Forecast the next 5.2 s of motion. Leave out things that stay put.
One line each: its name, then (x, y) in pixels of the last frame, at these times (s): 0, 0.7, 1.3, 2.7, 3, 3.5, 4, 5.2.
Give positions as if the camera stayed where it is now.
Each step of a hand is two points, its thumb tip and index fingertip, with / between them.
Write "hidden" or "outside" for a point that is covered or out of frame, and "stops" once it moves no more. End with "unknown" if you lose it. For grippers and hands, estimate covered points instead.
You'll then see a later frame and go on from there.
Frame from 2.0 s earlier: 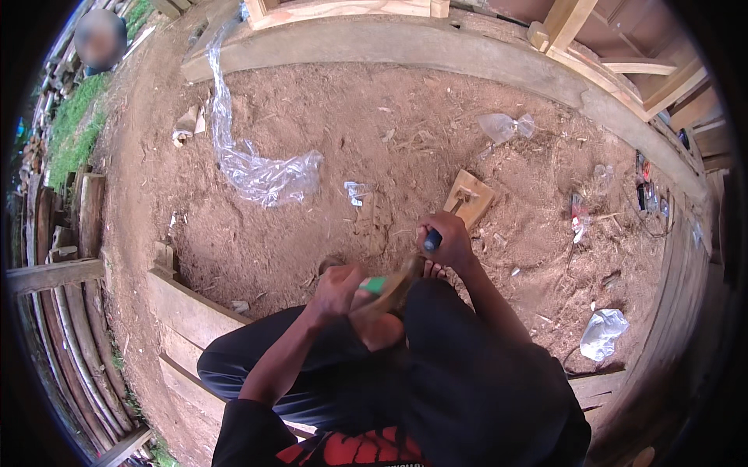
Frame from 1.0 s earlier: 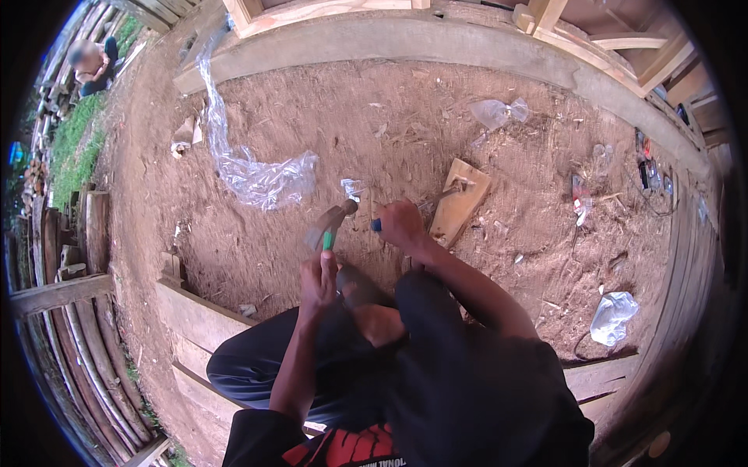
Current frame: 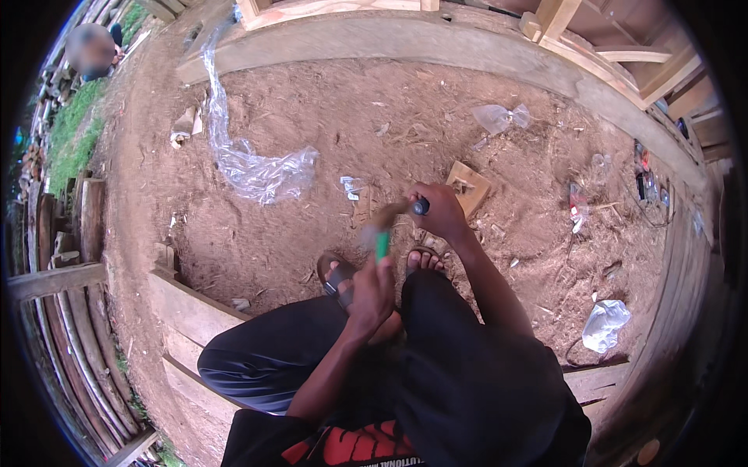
claw hammer with green handle: (382, 239) (347, 256) (309, 235) (380, 194) (435, 126) (479, 116) (528, 89) (458, 108)
chisel with blue handle: (423, 205) (422, 207) (385, 194) (500, 162) (490, 149) (495, 156) (490, 156) (492, 145)
left hand: (384, 257)/(385, 270) (367, 268)/(378, 278) (313, 252)/(330, 273) (373, 221)/(382, 233) (417, 150)/(414, 157) (458, 139)/(459, 125) (507, 126)/(508, 97) (450, 141)/(438, 119)
right hand: (413, 211)/(416, 202) (411, 209)/(414, 203) (376, 198)/(378, 193) (501, 145)/(502, 148) (473, 140)/(476, 139) (478, 146)/(479, 149) (474, 146)/(475, 148) (480, 133)/(478, 134)

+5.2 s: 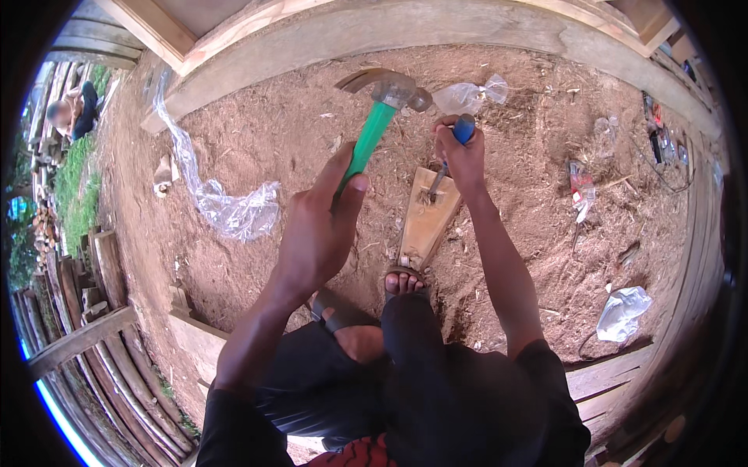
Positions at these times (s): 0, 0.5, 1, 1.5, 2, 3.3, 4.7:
claw hammer with green handle: (373, 131) (328, 155) (324, 165) (425, 173) (381, 164) (344, 166) (428, 184)
chisel with blue handle: (456, 142) (477, 146) (462, 162) (449, 167) (447, 148) (460, 161) (445, 165)
left hand: (364, 183)/(353, 150) (318, 209)/(315, 179) (312, 220)/(309, 182) (389, 222)/(393, 171) (362, 217)/(357, 183) (321, 225)/(321, 188) (396, 234)/(393, 178)
right hand: (438, 129)/(435, 132) (473, 120)/(472, 121) (443, 148)/(439, 149) (428, 154)/(426, 156) (428, 136)/(425, 138) (438, 149)/(434, 151) (424, 153)/(421, 155)

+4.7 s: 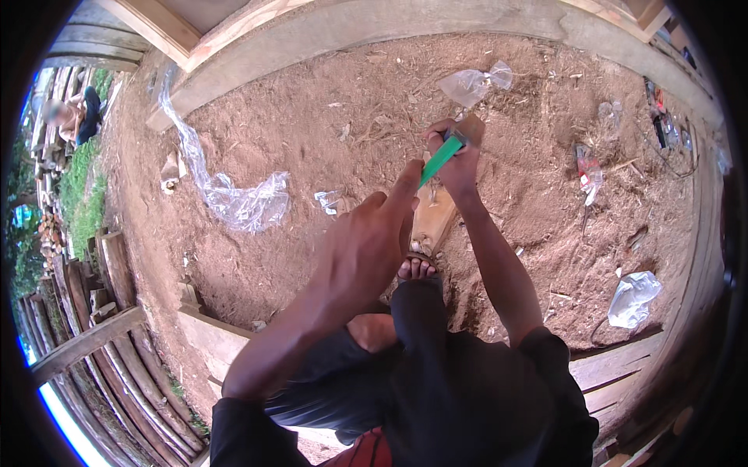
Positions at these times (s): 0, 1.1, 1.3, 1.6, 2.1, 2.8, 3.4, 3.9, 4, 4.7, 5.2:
claw hammer with green handle: (441, 158) (361, 103) (355, 114) (365, 127) (403, 143) (382, 159) (339, 155) (344, 163) (359, 184) (293, 258) (376, 216)
chisel with blue handle: (453, 147) (454, 129) (453, 108) (461, 127) (453, 151) (456, 127) (474, 131) (452, 169) (445, 178) (424, 178) (426, 176)
left hand: (410, 207)/(406, 152) (356, 164)/(347, 132) (345, 169)/(339, 143) (331, 188)/(343, 180) (371, 228)/(365, 188) (364, 218)/(362, 191) (328, 211)/(330, 189) (330, 229)/(330, 203) (337, 251)/(329, 219) (339, 274)/(336, 244) (360, 260)/(348, 223)
right hand: (432, 136)/(430, 138) (435, 110)/(435, 118) (441, 91)/(438, 95) (443, 112)/(440, 113) (432, 137)/(427, 139) (438, 115)/(435, 116) (454, 119)/(447, 120) (430, 155)/(427, 157) (424, 162)/(422, 162) (404, 171)/(407, 166) (406, 168)/(406, 164)

